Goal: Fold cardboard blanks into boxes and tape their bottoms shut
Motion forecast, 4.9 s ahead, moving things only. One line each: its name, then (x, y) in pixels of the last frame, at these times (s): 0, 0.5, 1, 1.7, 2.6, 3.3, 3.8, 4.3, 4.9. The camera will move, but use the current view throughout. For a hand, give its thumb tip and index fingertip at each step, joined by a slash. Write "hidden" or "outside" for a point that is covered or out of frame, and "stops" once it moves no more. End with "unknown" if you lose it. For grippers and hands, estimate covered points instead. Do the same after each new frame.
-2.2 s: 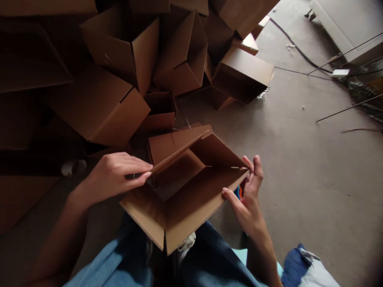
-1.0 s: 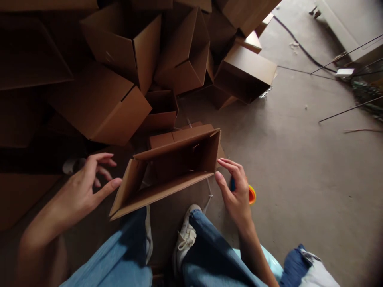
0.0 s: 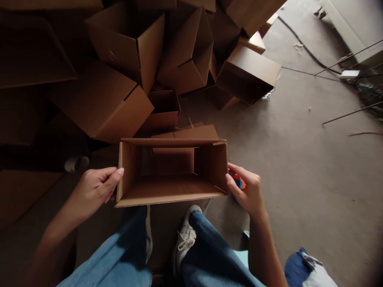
brown cardboard box: (173, 171) (175, 174) (181, 175) (183, 177) (180, 175) stops
left hand: (124, 170)/(110, 194) (127, 172)/(115, 194) (127, 184)/(118, 194) (126, 181)/(119, 191) (131, 185)/(133, 179) (135, 185)/(138, 177) (139, 185)/(132, 181) (154, 183)/(139, 179) (156, 179)/(144, 177)
right hand: (226, 174)/(221, 165) (224, 174)/(220, 166) (237, 178)/(232, 168) (240, 179)/(235, 169) (227, 172)/(221, 161) unknown

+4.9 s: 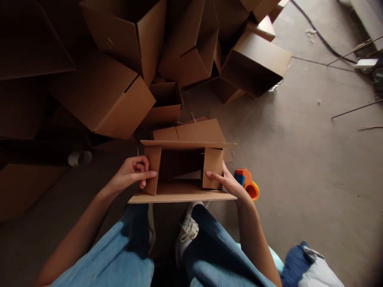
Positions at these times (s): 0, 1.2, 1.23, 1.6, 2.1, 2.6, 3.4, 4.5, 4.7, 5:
left hand: (159, 174)/(147, 171) (161, 166)/(152, 155) (161, 166)/(151, 155) (158, 165)/(151, 155) (157, 163)/(151, 154) (159, 164)/(152, 152) (157, 163)/(152, 153) (159, 199)/(164, 195) (158, 197)/(163, 196) (165, 196)/(161, 200)

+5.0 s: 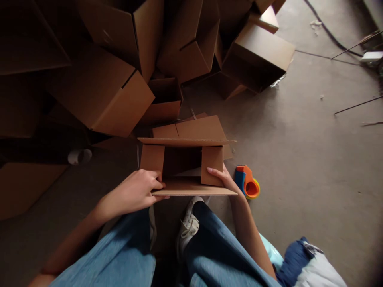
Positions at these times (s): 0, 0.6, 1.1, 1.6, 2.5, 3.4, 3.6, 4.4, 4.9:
left hand: (165, 193)/(161, 197) (168, 195)/(156, 199) (168, 195)/(156, 197) (169, 194)/(162, 195) (171, 194)/(160, 190) (172, 176)/(170, 168) (172, 174)/(169, 165) (167, 159)/(165, 159) (160, 154)/(144, 131)

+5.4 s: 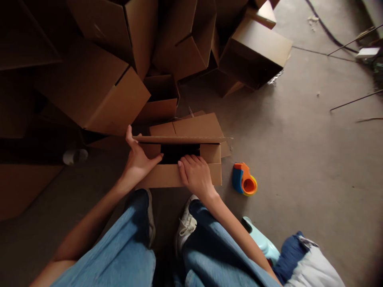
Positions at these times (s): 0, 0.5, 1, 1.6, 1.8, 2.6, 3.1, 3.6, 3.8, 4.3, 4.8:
left hand: (162, 155)/(132, 124) (162, 151)/(135, 120) (155, 162)/(135, 135) (148, 157)/(139, 146) (149, 157)/(139, 145) (149, 157)/(142, 147) (149, 157)/(143, 149) (149, 158)/(142, 149) (149, 158)/(142, 149) (149, 157)/(142, 149) (151, 162)/(142, 147)
right hand: (179, 161)/(180, 168) (178, 159)/(181, 165) (177, 160)/(180, 164) (178, 158)/(174, 156) (187, 159)/(180, 151) (174, 181)/(176, 140) (173, 178)/(184, 138) (174, 179)/(184, 141) (174, 181)/(185, 141) (174, 180)/(184, 147) (182, 174)/(181, 156)

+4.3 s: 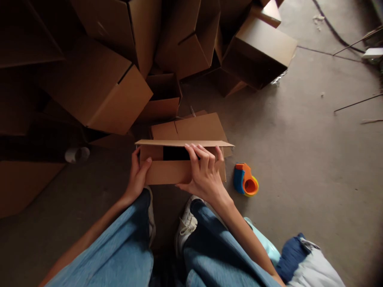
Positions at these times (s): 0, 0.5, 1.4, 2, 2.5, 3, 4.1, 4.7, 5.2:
right hand: (175, 180)/(186, 147) (183, 174)/(183, 156) (190, 168)/(181, 162) (191, 163)/(181, 168) (211, 158)/(208, 146) (215, 166)/(217, 154) (216, 164)/(212, 157) stops

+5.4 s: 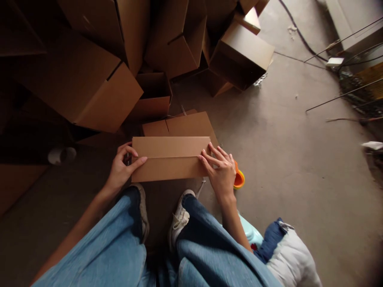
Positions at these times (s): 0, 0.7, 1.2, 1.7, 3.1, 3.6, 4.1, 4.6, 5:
orange and blue tape dispenser: (238, 175) (238, 175) (238, 175) (238, 175) (233, 172) (233, 171) (233, 149) (171, 154) (169, 161)
left hand: (145, 158)/(134, 158) (148, 156)/(137, 155) (150, 157)/(138, 154) (148, 157)/(140, 151) (153, 156)/(140, 152) (154, 156)/(141, 152) (154, 155)/(141, 152) (151, 158)/(141, 154) (130, 155)/(142, 158)
right hand: (201, 156)/(200, 152) (189, 152)/(197, 150) (189, 152)/(200, 148) (195, 155)/(197, 150) (227, 171)/(239, 172) (233, 173)/(233, 174) (256, 134)/(245, 150) (191, 129)/(203, 150) (190, 136)/(200, 155)

